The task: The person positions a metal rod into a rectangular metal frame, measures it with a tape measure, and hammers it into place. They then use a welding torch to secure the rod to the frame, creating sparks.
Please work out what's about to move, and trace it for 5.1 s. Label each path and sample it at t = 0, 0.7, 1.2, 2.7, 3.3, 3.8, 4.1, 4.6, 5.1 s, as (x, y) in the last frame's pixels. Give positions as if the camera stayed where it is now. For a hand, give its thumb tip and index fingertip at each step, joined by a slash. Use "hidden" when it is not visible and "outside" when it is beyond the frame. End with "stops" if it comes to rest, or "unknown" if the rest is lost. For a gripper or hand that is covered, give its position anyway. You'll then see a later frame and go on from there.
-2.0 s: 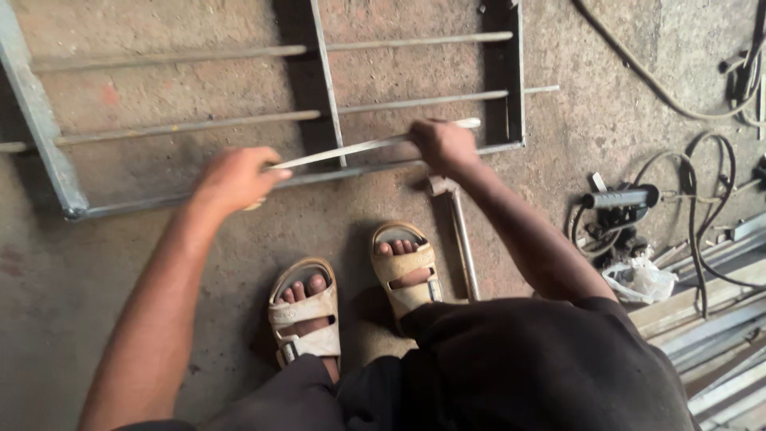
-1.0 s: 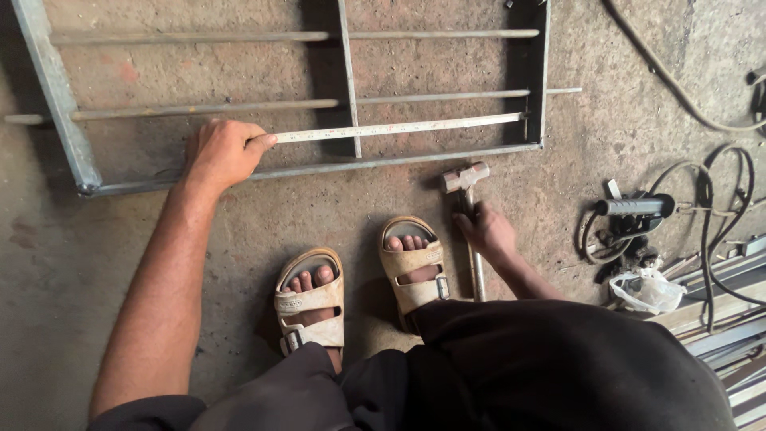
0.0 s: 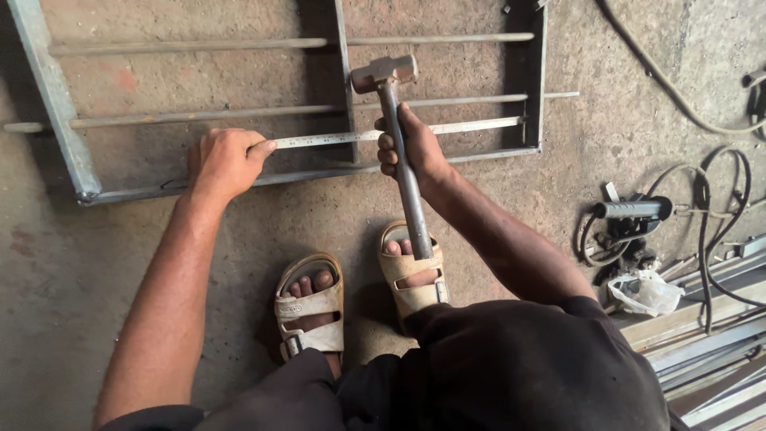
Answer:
white tape measure: (353, 136) (352, 137) (353, 136) (327, 163) (283, 131) (314, 153) (298, 162) (291, 163) (298, 164)
metal-handled hammer: (397, 144) (397, 151) (400, 151) (470, 260) stops
left hand: (274, 143)/(267, 142) (273, 143)/(266, 142) (273, 143)/(267, 142) (297, 180)/(289, 188) (348, 174)/(359, 185) (266, 157)/(278, 164) (238, 167)/(253, 173) (230, 167)/(242, 175) (241, 166)/(257, 171)
right hand: (406, 105)/(381, 128) (406, 108)/(381, 130) (407, 112)/(383, 134) (449, 199)/(458, 171) (375, 209)/(373, 174) (486, 148)/(467, 135) (471, 148)/(448, 140) stops

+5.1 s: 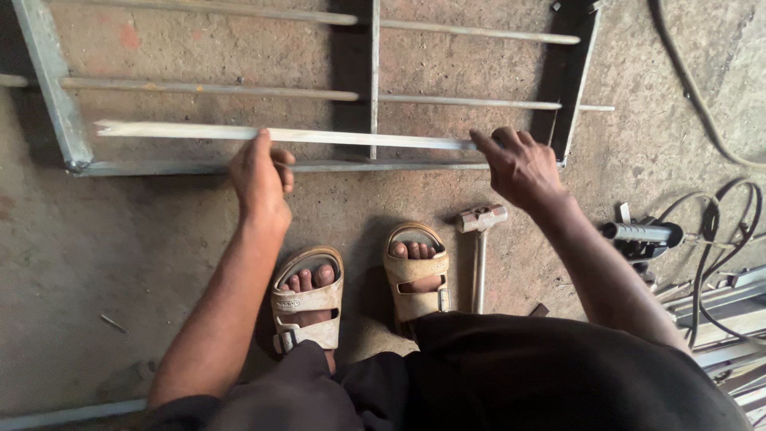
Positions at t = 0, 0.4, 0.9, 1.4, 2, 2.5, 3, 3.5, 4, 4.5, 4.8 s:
white tape measure: (323, 138) (423, 77) (506, 95) (529, 178) (535, 211) (553, 224) stops
left hand: (263, 132)/(278, 139) (392, 151)/(360, 149) (381, 141)/(366, 146) (376, 140)/(363, 147) (380, 140)/(358, 148) (296, 116)/(275, 115) (253, 94)/(240, 74) (259, 103)/(248, 103) (252, 108)/(244, 112) stops
right hand: (500, 146)/(475, 133) (518, 169)/(513, 153) (513, 183)/(524, 160) (520, 183)/(531, 160) (524, 210)/(539, 198) (562, 164)/(568, 164) (504, 111)/(514, 94) (515, 110)/(520, 96) (515, 112)/(516, 101) stops

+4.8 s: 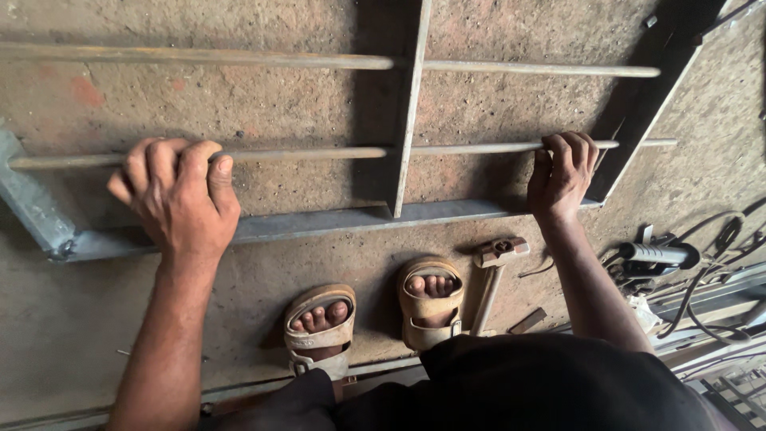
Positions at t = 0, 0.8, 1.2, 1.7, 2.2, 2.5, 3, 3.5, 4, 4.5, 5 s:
black welding electrode holder: (662, 254) (662, 254) (662, 254) (662, 254) (644, 263) (633, 250) (638, 235) (658, 249) (517, 285) (504, 280) (510, 279)
left hand: (225, 163)/(214, 160) (229, 147)/(218, 142) (230, 145)/(215, 138) (219, 193)/(202, 176) (325, 314)/(312, 275) (382, 330)/(379, 292) (310, 283)/(303, 258) (443, 423)/(442, 385) outside/(440, 406) (441, 429)/(441, 398) (447, 415)/(451, 385)
right hand: (543, 151)/(548, 140) (544, 142)/(548, 130) (549, 142)/(551, 127) (639, 240)/(674, 242) (622, 248)/(617, 257) (622, 246)/(627, 265) (644, 249)/(634, 247) (719, 292)/(692, 241) (503, 345)/(505, 286) (493, 347)/(493, 292) (496, 345)/(497, 288)

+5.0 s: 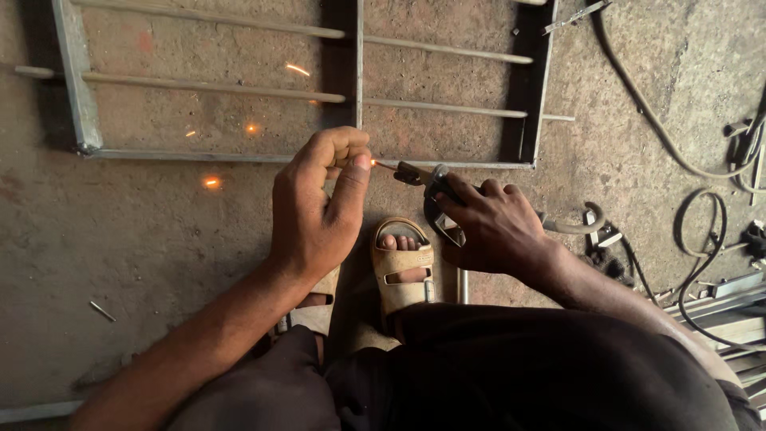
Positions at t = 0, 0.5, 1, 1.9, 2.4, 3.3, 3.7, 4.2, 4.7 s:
black welding electrode holder: (443, 183) (415, 183) (425, 199) stops
left hand: (363, 158)/(364, 141) (393, 194)/(414, 208) (412, 213)/(420, 238) (413, 234)/(419, 243) (416, 235)/(422, 234) (416, 234)/(419, 244) (415, 235)/(420, 237) (415, 226)/(421, 243) (412, 229)/(417, 243)
right hand: (449, 249)/(436, 196) (412, 253)/(423, 180) (451, 254)/(442, 199) (460, 243)/(449, 212) (456, 237)/(443, 214) (462, 241)/(453, 213) (465, 237)/(454, 209) stops

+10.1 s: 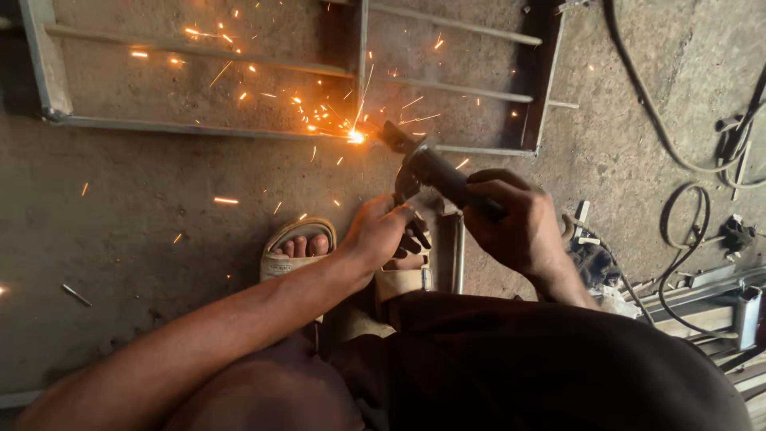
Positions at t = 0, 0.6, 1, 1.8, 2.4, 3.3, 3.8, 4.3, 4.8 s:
right hand: (471, 206)/(469, 190) (466, 212)/(463, 193) (465, 211)/(462, 193) (473, 208)/(471, 193) (467, 214)/(465, 198) (470, 200)/(470, 187) (469, 221)/(462, 192) (462, 221)/(461, 190) (478, 205)/(474, 185)

